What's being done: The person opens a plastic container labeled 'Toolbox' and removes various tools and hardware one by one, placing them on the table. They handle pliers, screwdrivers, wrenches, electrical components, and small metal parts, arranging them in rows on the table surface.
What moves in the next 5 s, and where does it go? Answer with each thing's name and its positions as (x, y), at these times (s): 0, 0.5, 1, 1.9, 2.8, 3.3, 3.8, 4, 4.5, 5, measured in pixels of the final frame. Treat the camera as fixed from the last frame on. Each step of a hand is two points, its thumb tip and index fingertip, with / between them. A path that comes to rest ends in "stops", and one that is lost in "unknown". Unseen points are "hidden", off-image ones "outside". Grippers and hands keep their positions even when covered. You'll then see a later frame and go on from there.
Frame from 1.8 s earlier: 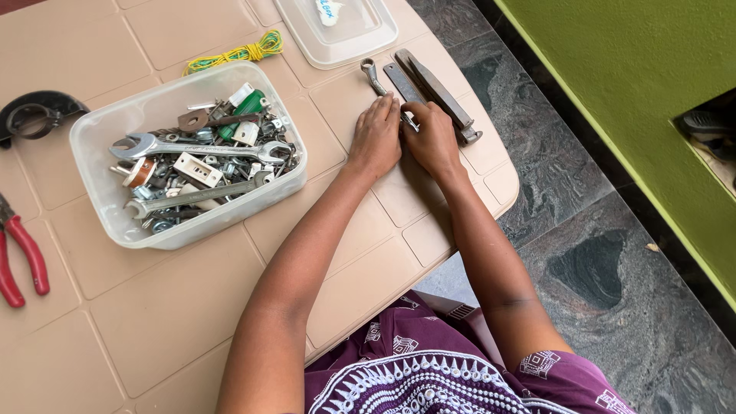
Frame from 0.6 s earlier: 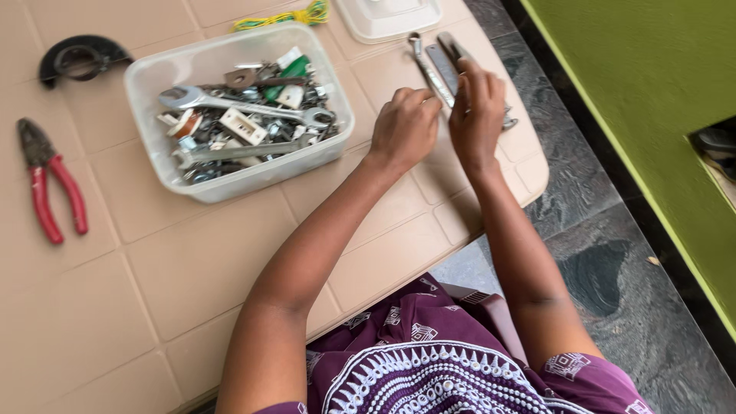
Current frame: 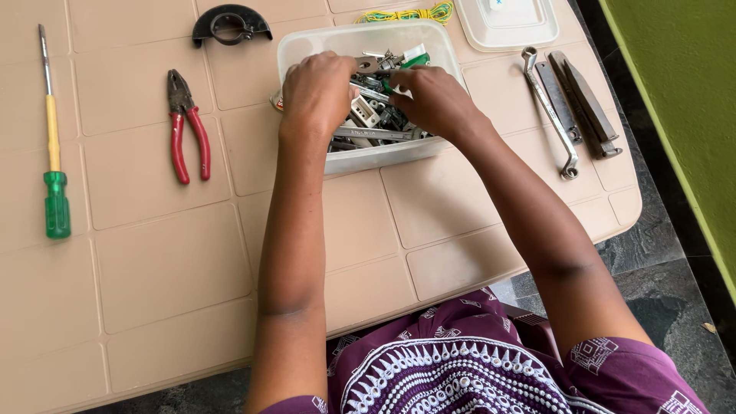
large open-end wrench: (366, 91) (364, 92) (364, 79) (520, 69) (512, 116) (515, 115) (518, 112) (518, 114) (522, 126) (522, 126)
left hand: (358, 91)/(349, 76) (332, 97)/(343, 91) (325, 88)/(342, 70) (522, 115)/(547, 78) (502, 119)/(505, 95) (513, 118)/(509, 93) (506, 124)/(508, 91) (501, 123)/(505, 92) (517, 127)/(517, 101) (374, 90)/(370, 76)
right hand: (393, 99)/(390, 86) (400, 110)/(392, 96) (407, 94)/(392, 78) (527, 122)/(532, 103) (517, 142)/(516, 119) (529, 133)/(521, 120) (528, 127)/(521, 115) (527, 128)/(522, 116) (533, 116)/(540, 102) (465, 88)/(464, 73)

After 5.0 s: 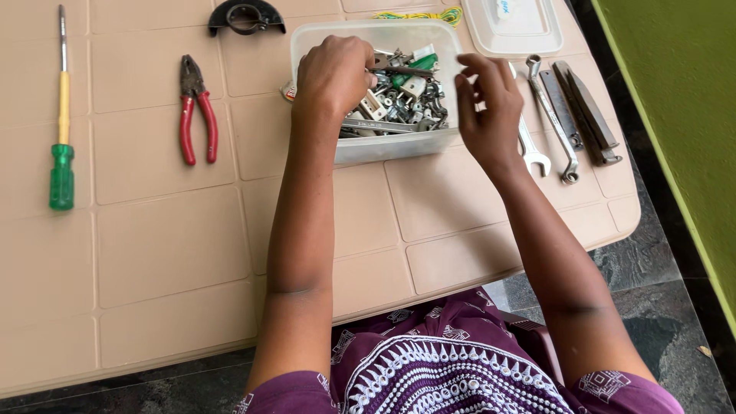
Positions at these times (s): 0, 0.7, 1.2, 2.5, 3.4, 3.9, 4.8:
white rectangular switch: (373, 106) (373, 84) (392, 56) (244, 83) (235, 87) stops
left hand: (372, 80)/(369, 67) (369, 97)/(372, 77) (380, 54)/(384, 43) (241, 91)/(233, 66) (353, 137)/(357, 117) (362, 131)/(354, 112) (352, 86)/(353, 83)
right hand: (460, 79)/(459, 63) (383, 112)/(383, 79) (394, 79)/(402, 44) (264, 36)/(261, 16) (378, 141)/(367, 118) (374, 116)/(364, 107) (367, 122)/(374, 108)

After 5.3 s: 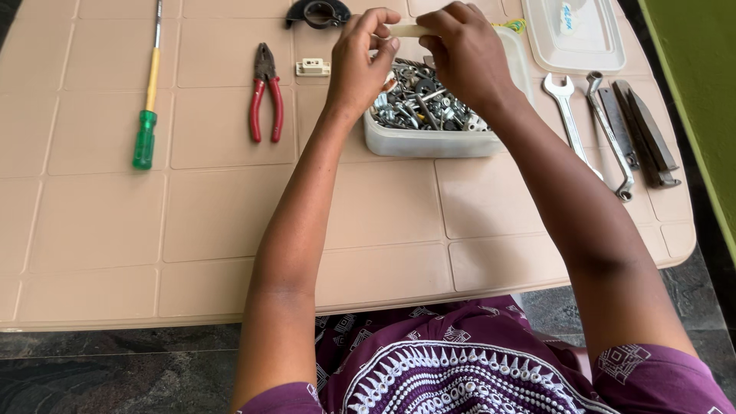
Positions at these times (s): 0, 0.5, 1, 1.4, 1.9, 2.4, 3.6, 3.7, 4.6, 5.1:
cream plastic tube: (408, 30) (334, 35) (314, 54) (303, 49) (310, 33) (288, 48) hidden hidden (277, 56) (277, 56)
orange and white pin plug: (388, 82) (388, 82) (388, 82) (388, 82) (381, 73) (375, 65) (304, 44) (303, 46) (292, 46) (292, 46)
left hand: (393, 45)/(393, 23) (325, 53)/(332, 43) (324, 78)/(320, 61) (335, 65)/(336, 46) (371, 82)/(369, 80) (323, 45)/(325, 37) (310, 68)/(301, 50) (308, 68)/(301, 51) (434, 48)/(443, 42) (440, 64)/(448, 61)
right hand: (424, 40)/(422, 26) (351, 15)/(339, 6) (331, 61)/(331, 49) (369, 1)/outside (387, 92)/(374, 73) (391, 62)/(387, 51) (312, 48)/(315, 36) (313, 50)/(318, 43) (474, 44)/(472, 46) (483, 70)/(470, 62)

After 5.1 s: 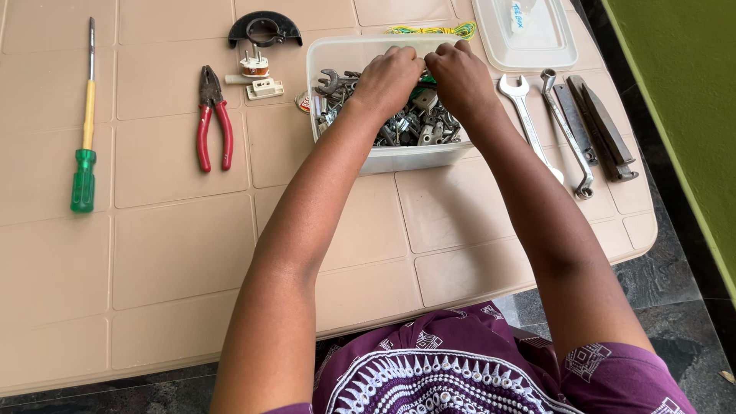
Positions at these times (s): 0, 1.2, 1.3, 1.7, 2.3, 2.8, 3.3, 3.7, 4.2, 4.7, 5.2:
off-white plug adapter: (425, 100) (425, 100) (425, 100) (420, 91) (414, 79) (409, 69) (274, 54) (251, 88) (255, 91) (240, 98) (240, 98)
left hand: (406, 74)/(414, 70) (247, 99)/(255, 103) (248, 105)/(252, 106) (268, 97)/(271, 94) (397, 102)/(401, 95) (411, 52)/(401, 66) (254, 52)/(254, 46) (254, 102)/(243, 77) (258, 102)/(248, 81) (339, 106)/(335, 89) (323, 112)/(331, 116)
right hand: (451, 76)/(437, 69) (285, 83)/(269, 77) (289, 90)/(274, 85) (349, 50)/(344, 42) (440, 107)/(411, 98) (428, 75)/(420, 66) (289, 58)/(281, 36) (263, 75)/(257, 69) unknown

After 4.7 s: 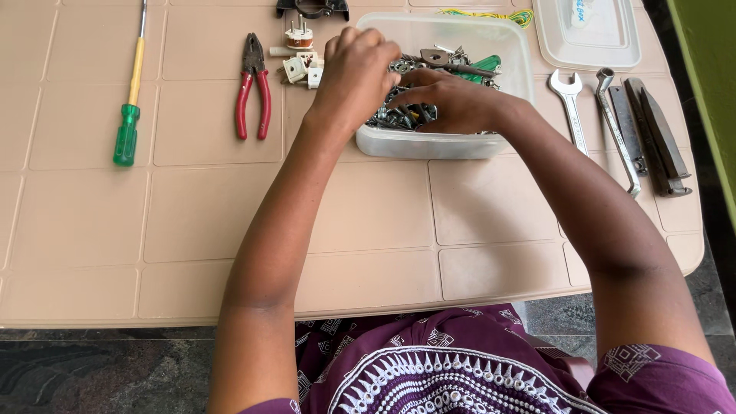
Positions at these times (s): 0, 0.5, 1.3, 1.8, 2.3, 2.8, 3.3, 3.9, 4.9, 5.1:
slimmer open-end wrench: hidden (401, 120) (427, 60) (588, 21) (591, 99) (580, 100) (581, 94) (589, 95) stops
left hand: (392, 77)/(390, 60) (373, 84)/(380, 89) (416, 51)/(406, 40) outside (544, 132)/(568, 93) (544, 130)/(560, 105) (549, 130)/(565, 105) (576, 111)/(592, 99) (415, 125)/(421, 96) (413, 102)/(413, 87)
right hand: (420, 135)/(392, 110) (413, 126)/(416, 116) (432, 74)/(436, 59) (564, 57)/(581, 38) (581, 122)/(587, 99) (571, 125)/(571, 99) (569, 126)/(570, 103) (592, 98)/(597, 76) (439, 118)/(434, 114) (441, 111)/(444, 104)

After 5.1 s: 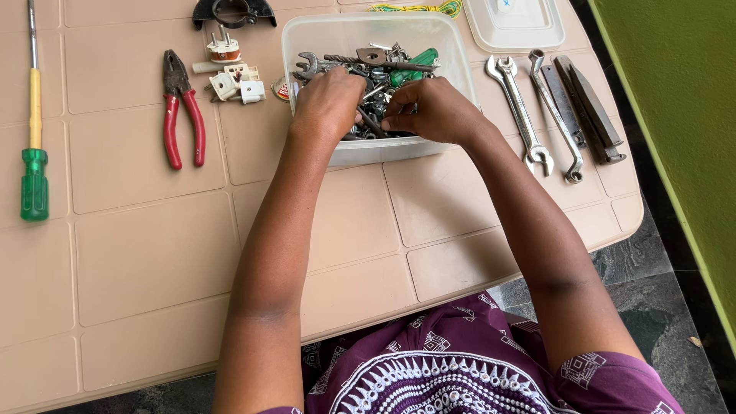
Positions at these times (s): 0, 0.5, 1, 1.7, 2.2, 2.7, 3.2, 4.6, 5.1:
short dark metal rod: (370, 122) (377, 110) (386, 54) (466, 48) (482, 95) (479, 98) (470, 97) stops
long rusty drill bit: (379, 63) (379, 63) (379, 63) (379, 63) (379, 63) (379, 63) (379, 63) (511, 74) (489, 100)
left hand: (355, 117)/(353, 101) (371, 101)/(360, 95) (377, 35)/(372, 40) (451, 53)/(446, 28) (477, 150)/(490, 103) (474, 150)/(485, 102) (490, 133)/(505, 98) (500, 58)/(511, 39) (474, 140)/(479, 101)
right hand: (385, 126)/(388, 118) (385, 124)/(389, 110) (400, 79)/(402, 63) (476, 64)/(486, 57) (496, 119)/(498, 117) (493, 119)/(494, 118) (505, 100)/(506, 87) (516, 93)/(520, 86) (497, 117)/(498, 118)

